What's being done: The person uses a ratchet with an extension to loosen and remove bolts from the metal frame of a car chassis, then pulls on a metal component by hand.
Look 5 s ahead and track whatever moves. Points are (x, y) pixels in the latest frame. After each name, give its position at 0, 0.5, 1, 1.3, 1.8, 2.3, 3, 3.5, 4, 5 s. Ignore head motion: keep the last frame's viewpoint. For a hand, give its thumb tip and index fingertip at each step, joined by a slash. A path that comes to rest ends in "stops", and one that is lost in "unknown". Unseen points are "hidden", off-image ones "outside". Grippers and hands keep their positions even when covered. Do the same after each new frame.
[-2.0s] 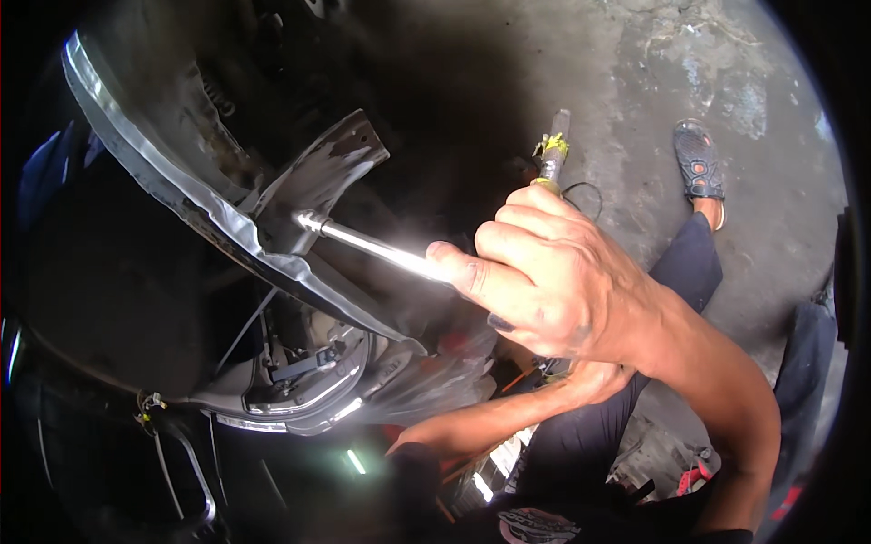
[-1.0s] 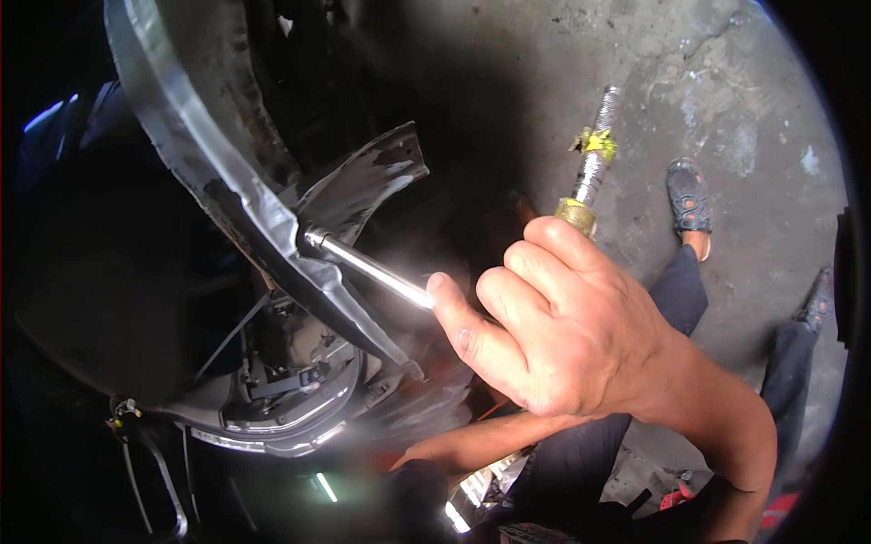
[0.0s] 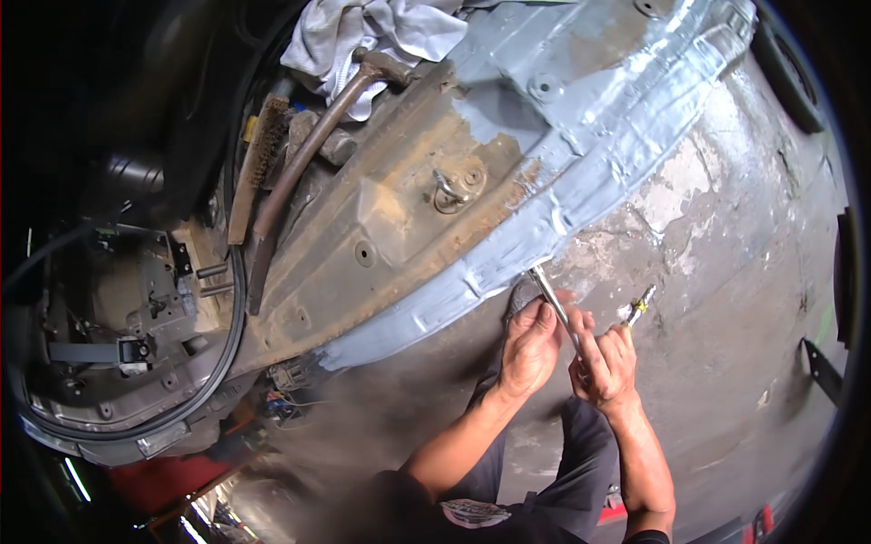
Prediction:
chrome ratchet with extension and yellow-taped handle: (570, 332) (580, 340) (584, 356) (584, 346) (581, 348) (582, 347) (577, 338) (585, 356) (594, 387) (573, 359)
left hand: (544, 310)/(571, 297) (553, 311)/(580, 315) (549, 317)/(575, 316) (562, 307)/(578, 303) (565, 309)/(572, 307) (543, 357)/(567, 324) (559, 322)/(585, 317) (565, 313)/(588, 325) (565, 301)/(585, 323) (560, 301)/(576, 311)
right hand: (587, 356)/(583, 326) (591, 370)/(585, 330) (579, 389)/(577, 348) (581, 393)/(572, 353) (599, 356)/(585, 370) (599, 344)/(581, 351) (579, 341)/(578, 339) (512, 466)/(519, 450) (734, 306)/(717, 316) (565, 391)/(582, 352)

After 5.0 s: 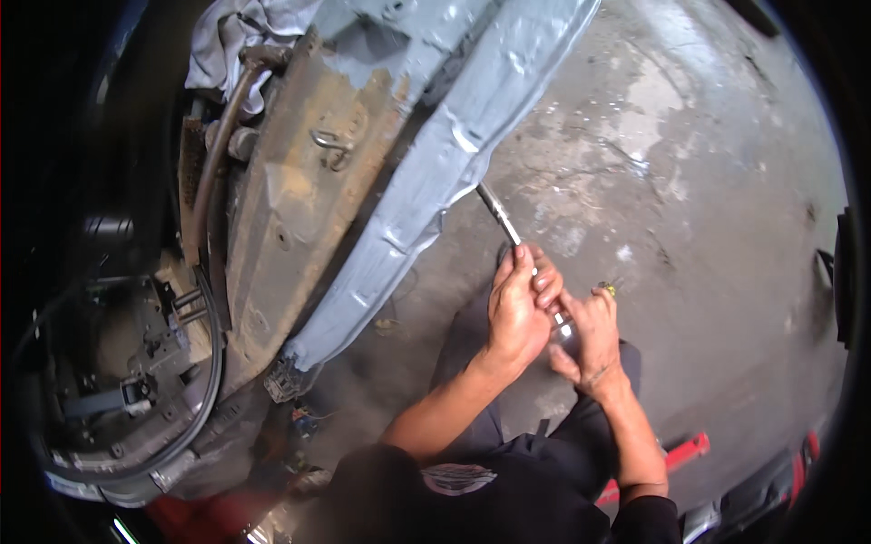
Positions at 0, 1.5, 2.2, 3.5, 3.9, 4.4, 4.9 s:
chrome ratchet with extension and yellow-taped handle: (551, 307) (532, 240) (536, 246) (536, 256) (546, 269) (533, 271) (526, 243)
left hand: (517, 244)/(540, 251) (454, 207)/(487, 175) (455, 205)/(491, 188) (456, 211)/(496, 196) (498, 249)/(514, 228) (497, 299)/(498, 282) (462, 315)/(464, 304)
right hand: (554, 347)/(558, 297) (571, 266)/(535, 265) (582, 270)/(535, 266) (527, 291)/(534, 250) (525, 295)/(530, 256) (527, 299)/(522, 279) (535, 281)/(524, 274)

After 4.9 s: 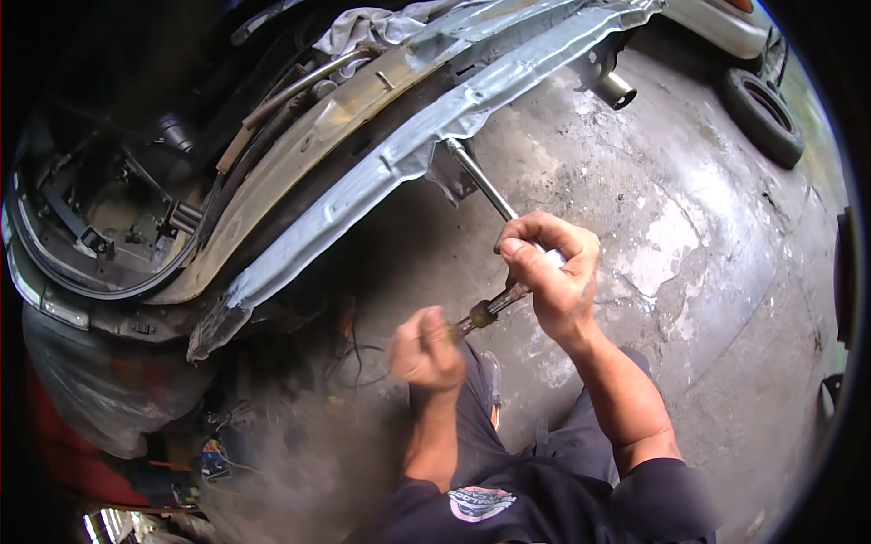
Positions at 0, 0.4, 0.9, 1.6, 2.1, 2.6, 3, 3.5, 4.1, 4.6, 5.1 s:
chrome ratchet with extension and yellow-taped handle: (514, 222) (515, 219) (531, 227) (538, 229) (545, 270) (553, 270) (534, 244) (512, 204) (537, 229) (530, 224) (507, 228)
left hand: (422, 308)/(429, 310) (358, 311)/(342, 307) (419, 196)/(386, 180) (575, 213)/(560, 188) (485, 226)/(494, 230) (491, 207)/(497, 202) (466, 177)/(488, 160) (458, 167)/(501, 157) (470, 170)/(507, 166) (457, 168)/(498, 165) (452, 164)/(485, 173)
right hand: (516, 242)/(505, 245) (524, 232)/(509, 232) (494, 286)/(516, 260) (558, 235)/(542, 247) (559, 319)/(563, 296) (582, 314)/(556, 249) (536, 284)/(544, 225) (556, 257)/(517, 207) (557, 255)/(535, 231) (561, 260)/(549, 242) (521, 277)/(511, 251)

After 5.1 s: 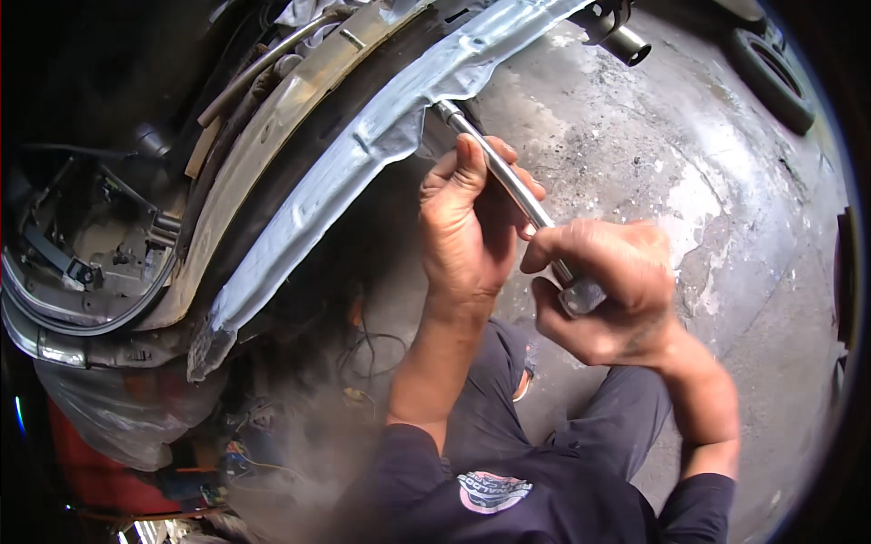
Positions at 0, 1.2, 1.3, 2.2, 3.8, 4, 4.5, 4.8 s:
chrome ratchet with extension and yellow-taped handle: (539, 220) (566, 255) (561, 240) (558, 222) (555, 216) (561, 213) (537, 206) (559, 253)
left hand: (458, 137)/(504, 146) (527, 203)/(542, 175) (511, 186)/(533, 154) (475, 155)/(516, 130) (470, 142)/(507, 118) (462, 144)/(504, 131) (484, 125)/(500, 157) (513, 185)/(538, 183)
right hand: (558, 284)/(547, 254) (575, 294)/(574, 274) (571, 279)/(565, 263) (583, 275)/(560, 258) (594, 258)/(595, 246) (585, 269)/(570, 258) (536, 277)/(539, 225) (570, 308)/(558, 282)

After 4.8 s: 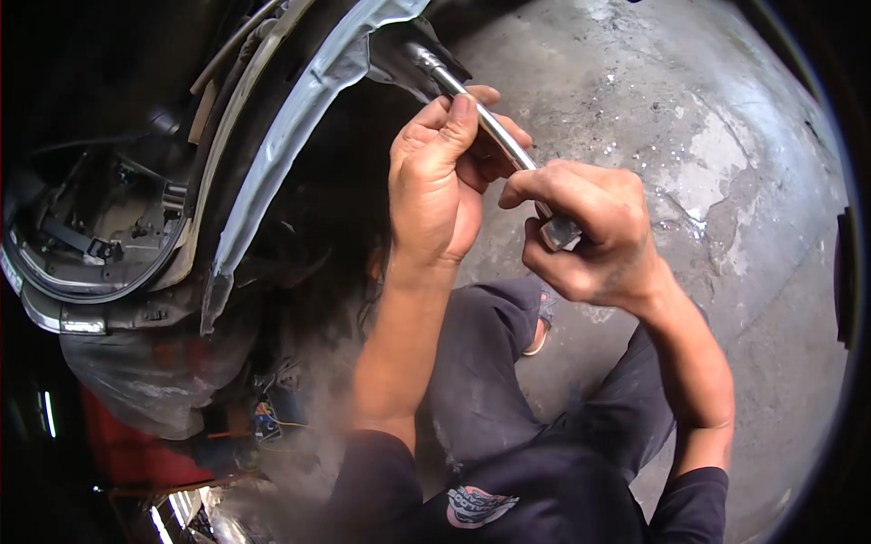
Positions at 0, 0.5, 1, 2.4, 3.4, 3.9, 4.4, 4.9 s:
chrome ratchet with extension and yellow-taped handle: (523, 163) (512, 116) (517, 95) (496, 131) (542, 78) (554, 197) (494, 155) (483, 101)
left hand: (460, 96)/(496, 95) (415, 64)/(454, 42) (441, 33)/(461, 66) (395, 71)/(444, 43) (447, 23)/(475, 62) (484, 108)/(521, 127) (421, 88)/(473, 88) (394, 67)/(455, 48)
right hand: (544, 228)/(520, 193) (564, 164)/(557, 148) (512, 153)/(512, 123) (525, 174)/(496, 139) (542, 131)/(531, 93) (541, 233)/(558, 153) (518, 209)/(517, 147) (559, 157)/(492, 109)

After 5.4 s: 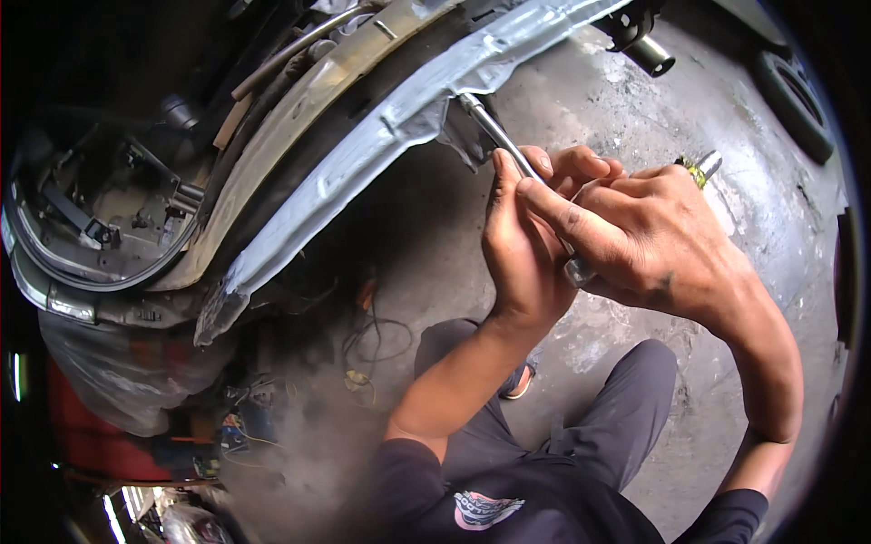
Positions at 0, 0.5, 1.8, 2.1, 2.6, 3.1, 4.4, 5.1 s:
chrome ratchet with extension and yellow-taped handle: (533, 177) (534, 180) (532, 201) (534, 187) (528, 176) (545, 221) (531, 191) (550, 228)
left hand: (494, 156)/(551, 163) (494, 157)/(550, 171) (499, 175)/(546, 194) (492, 157)/(541, 170) (479, 160)/(534, 168) (488, 147)/(536, 175) (489, 156)/(536, 173) (483, 153)/(547, 187)
right hand: (593, 241)/(534, 178) (582, 241)/(544, 180) (566, 268)/(546, 204) (581, 242)/(533, 180) (590, 241)/(535, 179) (556, 260)/(537, 184) (565, 252)/(538, 191) (572, 265)/(535, 185)

